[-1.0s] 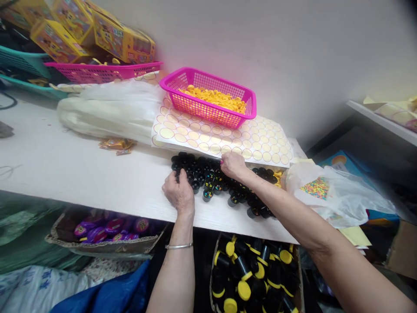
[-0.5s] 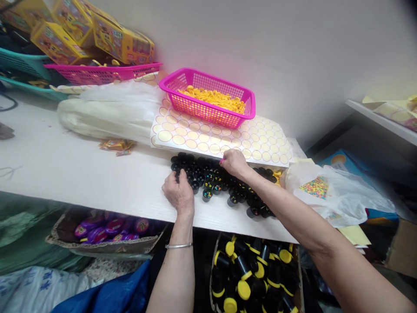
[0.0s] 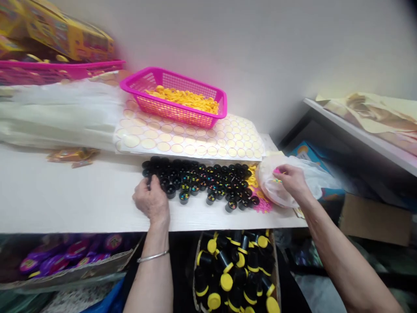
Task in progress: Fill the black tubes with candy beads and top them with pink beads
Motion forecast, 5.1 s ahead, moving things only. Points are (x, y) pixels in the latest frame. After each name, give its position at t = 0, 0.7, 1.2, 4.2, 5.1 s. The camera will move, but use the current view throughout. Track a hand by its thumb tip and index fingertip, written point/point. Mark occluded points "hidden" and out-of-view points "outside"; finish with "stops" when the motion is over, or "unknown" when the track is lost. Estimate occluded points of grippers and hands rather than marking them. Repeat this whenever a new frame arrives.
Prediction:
small pink plastic scoop: (277, 172) (284, 174) (230, 176) (285, 177) (171, 185)
left hand: (154, 177)/(151, 177) (152, 177)/(149, 177) (150, 179)/(153, 179) (152, 176)/(150, 177) (146, 181)/(154, 179)
right hand: (274, 172)/(274, 171) (281, 175)/(284, 172) (229, 180)/(230, 174) (283, 179)/(285, 173) (178, 190)/(177, 193)

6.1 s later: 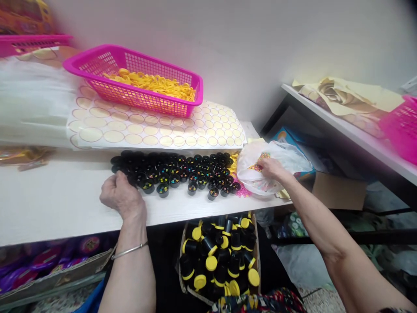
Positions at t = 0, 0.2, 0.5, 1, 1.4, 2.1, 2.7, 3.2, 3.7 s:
small pink plastic scoop: (257, 166) (260, 164) (260, 164) (161, 169) (153, 168) (227, 165) (258, 166) (255, 155) (166, 160)
right hand: (263, 169)/(259, 170) (260, 165)/(260, 163) (259, 167)/(261, 161) (161, 174)/(157, 173) (153, 169)/(153, 171) (226, 168)/(223, 164) (253, 169)/(254, 170) (252, 159)/(255, 153) (164, 162)/(162, 161)

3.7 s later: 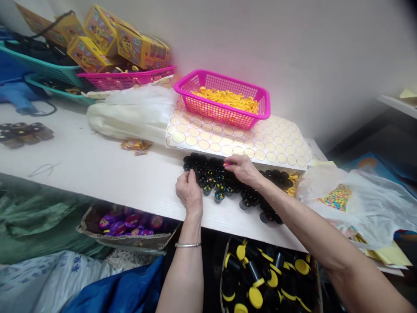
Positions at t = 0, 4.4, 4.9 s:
small pink plastic scoop: (227, 165) hidden (326, 184)
right hand: (225, 167)/(222, 166) (329, 196)/(322, 195) (322, 188)/(325, 180)

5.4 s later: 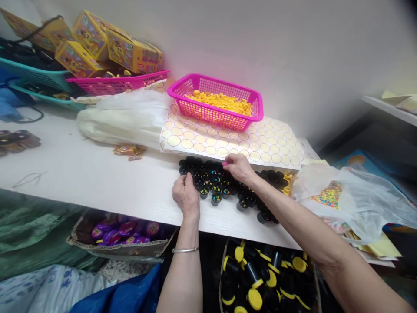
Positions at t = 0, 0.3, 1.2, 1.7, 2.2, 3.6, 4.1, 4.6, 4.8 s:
small pink plastic scoop: (225, 163) (248, 169) (322, 185) (314, 192) (307, 180) (302, 176) (314, 183) (327, 190) (296, 185)
right hand: (224, 166)/(223, 166) (220, 165)/(218, 165) (315, 185)/(314, 183) (312, 193)/(311, 192) (304, 183)/(305, 177) (300, 177)/(294, 175) (325, 196)/(318, 195) (325, 194)/(325, 187) (293, 188)/(293, 181)

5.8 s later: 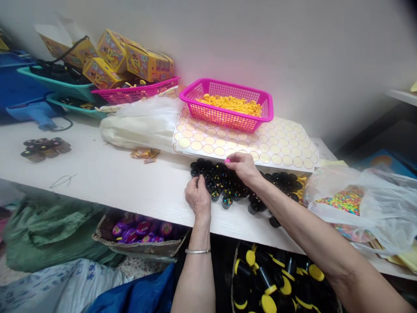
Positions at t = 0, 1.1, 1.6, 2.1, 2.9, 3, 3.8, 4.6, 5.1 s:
small pink plastic scoop: (228, 162) hidden (293, 170) (292, 173) (290, 179) (283, 178) hidden (342, 191) (334, 196)
left hand: (201, 176)/(201, 177) (201, 177)/(200, 178) (200, 176)/(200, 176) (201, 175)/(200, 174) (200, 175)/(199, 175) (200, 175)/(200, 176) (199, 176)/(201, 177) (184, 178)/(193, 178) (185, 177)/(193, 180)
right hand: (224, 162)/(226, 162) (222, 167)/(220, 168) (291, 170)/(292, 162) (347, 202)/(338, 203) (291, 181)/(293, 176) (283, 180)/(285, 175) (213, 170)/(213, 173) (335, 190)/(333, 190) (331, 200)/(332, 200)

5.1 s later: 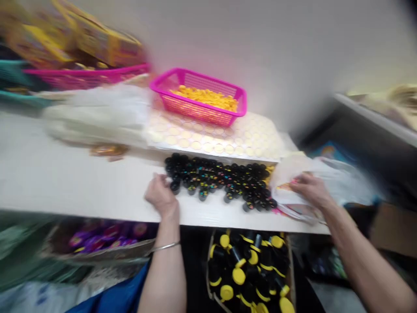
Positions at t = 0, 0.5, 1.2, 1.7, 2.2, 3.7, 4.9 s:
small pink plastic scoop: (295, 182) (286, 173) (179, 183) (178, 178) (311, 182) (194, 165) (293, 184)
left hand: (158, 174)/(168, 177) (163, 172)/(170, 175) (153, 175)/(168, 175) (154, 175)/(170, 174) (158, 172)/(170, 173) (165, 171)/(176, 173) (165, 170)/(175, 174)
right hand: (292, 185)/(294, 185) (285, 176)/(287, 171) (179, 183)/(180, 187) (183, 181)/(181, 185) (306, 184)/(305, 183) (192, 170)/(192, 168) (291, 186)/(287, 188)

